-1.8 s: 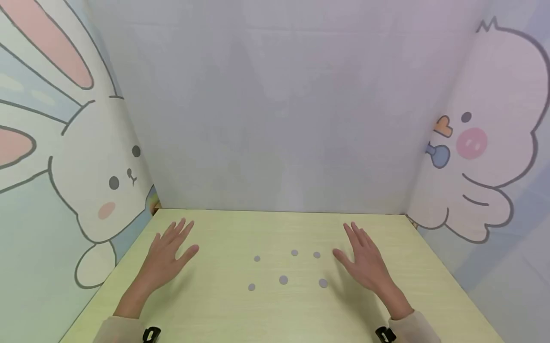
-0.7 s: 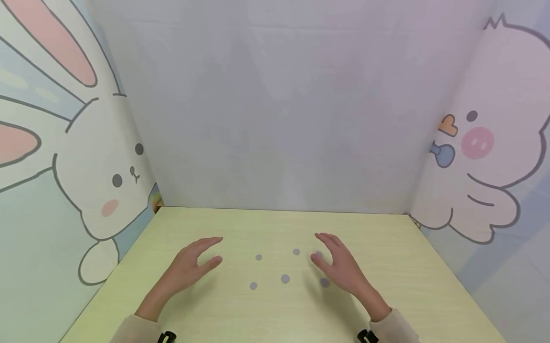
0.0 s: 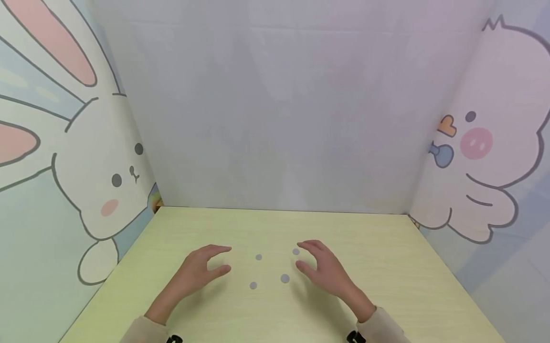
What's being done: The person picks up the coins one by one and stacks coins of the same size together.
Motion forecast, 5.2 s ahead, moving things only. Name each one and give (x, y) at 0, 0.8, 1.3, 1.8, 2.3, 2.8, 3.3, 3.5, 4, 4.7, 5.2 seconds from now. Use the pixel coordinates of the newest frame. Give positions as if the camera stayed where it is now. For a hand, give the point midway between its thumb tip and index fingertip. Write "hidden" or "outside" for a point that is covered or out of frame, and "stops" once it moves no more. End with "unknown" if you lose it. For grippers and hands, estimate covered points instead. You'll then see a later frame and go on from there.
small silver coin: (253, 286) (253, 286) (253, 286) (253, 286) (253, 286) (253, 286) (253, 286) (253, 286) (252, 286) (245, 287) (238, 288)
left hand: (228, 262) (235, 271) (239, 278) (241, 283) (243, 287) (247, 289) (249, 289) (250, 289) (249, 288) (242, 291) (235, 292)
right hand: (298, 257) (281, 272) (273, 281) (265, 285) (262, 289) (259, 288) (256, 289) (255, 288) (252, 289) (245, 290) (238, 292)

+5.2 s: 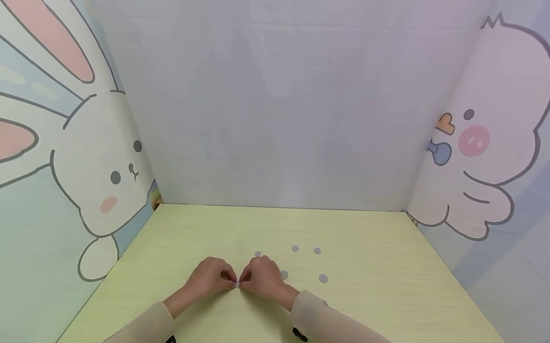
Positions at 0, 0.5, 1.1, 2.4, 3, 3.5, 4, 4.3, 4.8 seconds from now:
right hand: (237, 288) (231, 291) (229, 290) (258, 262) stops

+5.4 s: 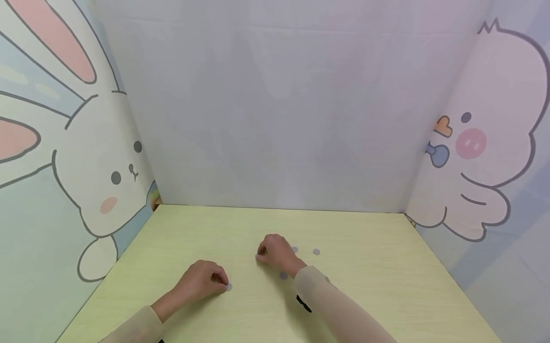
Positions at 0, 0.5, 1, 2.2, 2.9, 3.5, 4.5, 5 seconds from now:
small silver coin: (257, 258) (255, 263) (250, 270) (234, 283) (229, 287) stops
right hand: (257, 259) (255, 265) (250, 272) (234, 286) (229, 292) stops

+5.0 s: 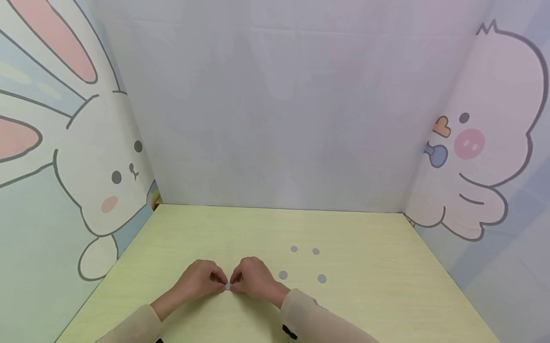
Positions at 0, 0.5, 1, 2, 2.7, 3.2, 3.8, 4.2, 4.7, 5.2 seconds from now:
right hand: (228, 291) (228, 291) (228, 291) (233, 289) (246, 278) (262, 270) (280, 266) (285, 270) (287, 279) (286, 281)

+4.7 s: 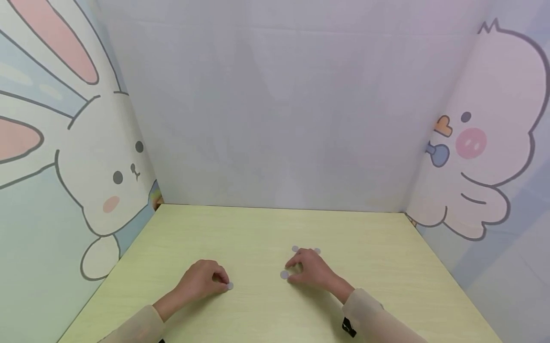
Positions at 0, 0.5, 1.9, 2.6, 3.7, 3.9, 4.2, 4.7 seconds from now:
large silver coin: (284, 274) (284, 275) (276, 282) (270, 285) stops
right hand: (288, 278) (288, 280) (278, 287) (271, 290) stops

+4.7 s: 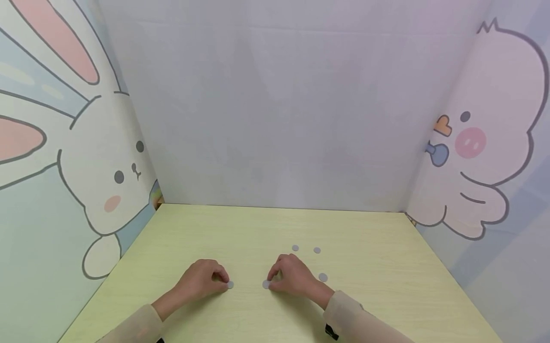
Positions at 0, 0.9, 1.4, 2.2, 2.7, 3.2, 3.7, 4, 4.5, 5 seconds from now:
left hand: (226, 290) (246, 285) (258, 287) (262, 288) stops
right hand: (269, 289) (268, 289) (268, 289) (269, 289) (269, 288) (274, 287) (304, 267) (318, 269) (325, 279) (325, 282)

